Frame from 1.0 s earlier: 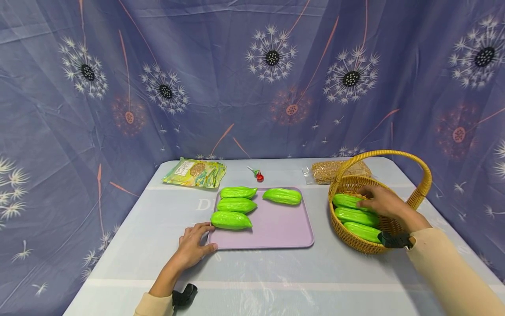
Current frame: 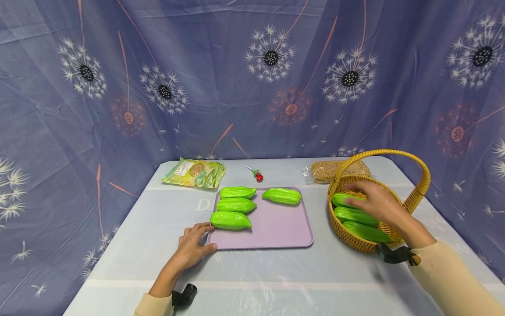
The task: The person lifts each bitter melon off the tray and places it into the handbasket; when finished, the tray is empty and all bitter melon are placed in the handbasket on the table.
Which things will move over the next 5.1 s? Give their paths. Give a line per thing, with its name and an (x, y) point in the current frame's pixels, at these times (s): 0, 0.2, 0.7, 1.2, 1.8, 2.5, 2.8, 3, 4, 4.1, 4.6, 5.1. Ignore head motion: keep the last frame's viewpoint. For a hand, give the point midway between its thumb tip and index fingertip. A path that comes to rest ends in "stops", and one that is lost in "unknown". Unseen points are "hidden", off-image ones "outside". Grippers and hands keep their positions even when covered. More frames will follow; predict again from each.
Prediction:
green bitter melon: (282, 196) (282, 196) (282, 196) (282, 196) (282, 196) (282, 195) (282, 195) (282, 195) (280, 194) (280, 193) (286, 193) (302, 196)
right hand: (347, 195) (340, 197) (317, 203) (299, 197) (293, 193) (291, 193) (290, 194) (289, 194) (287, 194) (288, 193) (297, 193) (314, 195)

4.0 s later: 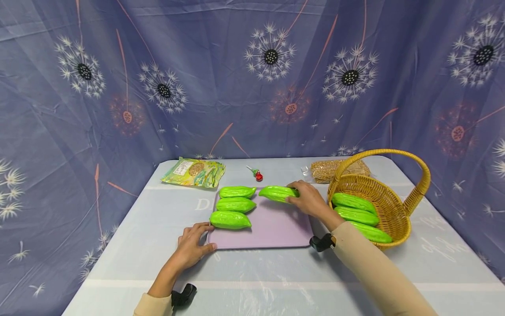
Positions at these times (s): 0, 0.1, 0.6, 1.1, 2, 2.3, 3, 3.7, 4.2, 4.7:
green bitter melon: (279, 194) (279, 193) (286, 193) (302, 196) (341, 197) (352, 196) (364, 187) (362, 184) (360, 189) (358, 191)
right hand: (287, 193) (288, 193) (297, 193) (314, 195) (356, 197) (368, 194) (378, 186) (374, 181) (372, 187) (372, 189)

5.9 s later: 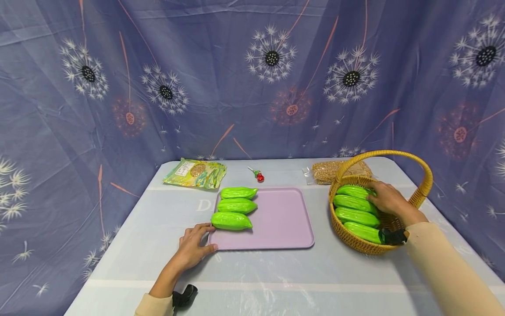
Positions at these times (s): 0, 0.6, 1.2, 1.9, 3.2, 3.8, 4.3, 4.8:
right hand: (368, 192) (367, 186) (363, 187) (346, 200) (279, 223) (253, 223) (241, 221) (236, 220)

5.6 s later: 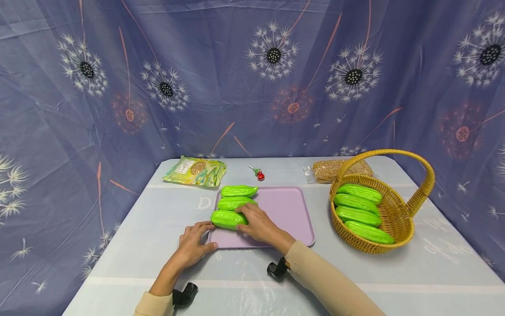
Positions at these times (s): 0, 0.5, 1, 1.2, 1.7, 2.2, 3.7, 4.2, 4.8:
green bitter melon: (231, 219) (235, 219) (254, 211) (264, 210) (297, 209) (332, 211) (387, 214) stops
right hand: (235, 221) (239, 220) (259, 215) (270, 214) (305, 214) (342, 216) (395, 216) stops

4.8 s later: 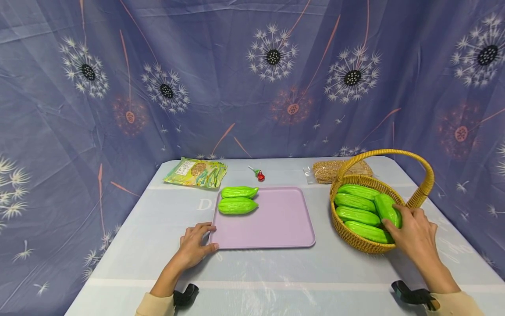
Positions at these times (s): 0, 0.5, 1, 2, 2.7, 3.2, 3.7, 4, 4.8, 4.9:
right hand: (394, 214) (393, 214) (393, 216) (386, 212) (350, 214) (318, 214) (286, 213) (273, 209) (252, 206) (249, 205)

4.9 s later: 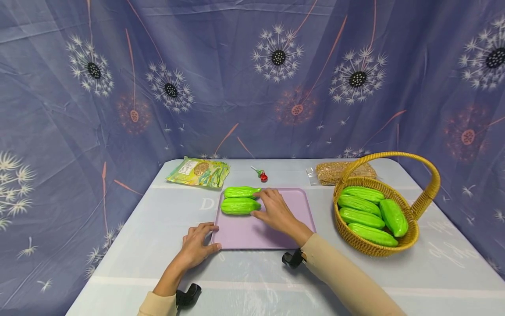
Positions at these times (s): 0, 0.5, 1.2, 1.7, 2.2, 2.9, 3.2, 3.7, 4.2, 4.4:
green bitter melon: (241, 206) (241, 206) (241, 206) (241, 206) (244, 203) (265, 199) (279, 199) (306, 199) (336, 195) (345, 195)
right hand: (253, 206) (247, 204) (243, 207) (244, 207) (249, 204) (272, 201) (286, 201) (316, 200) (347, 197) (357, 198)

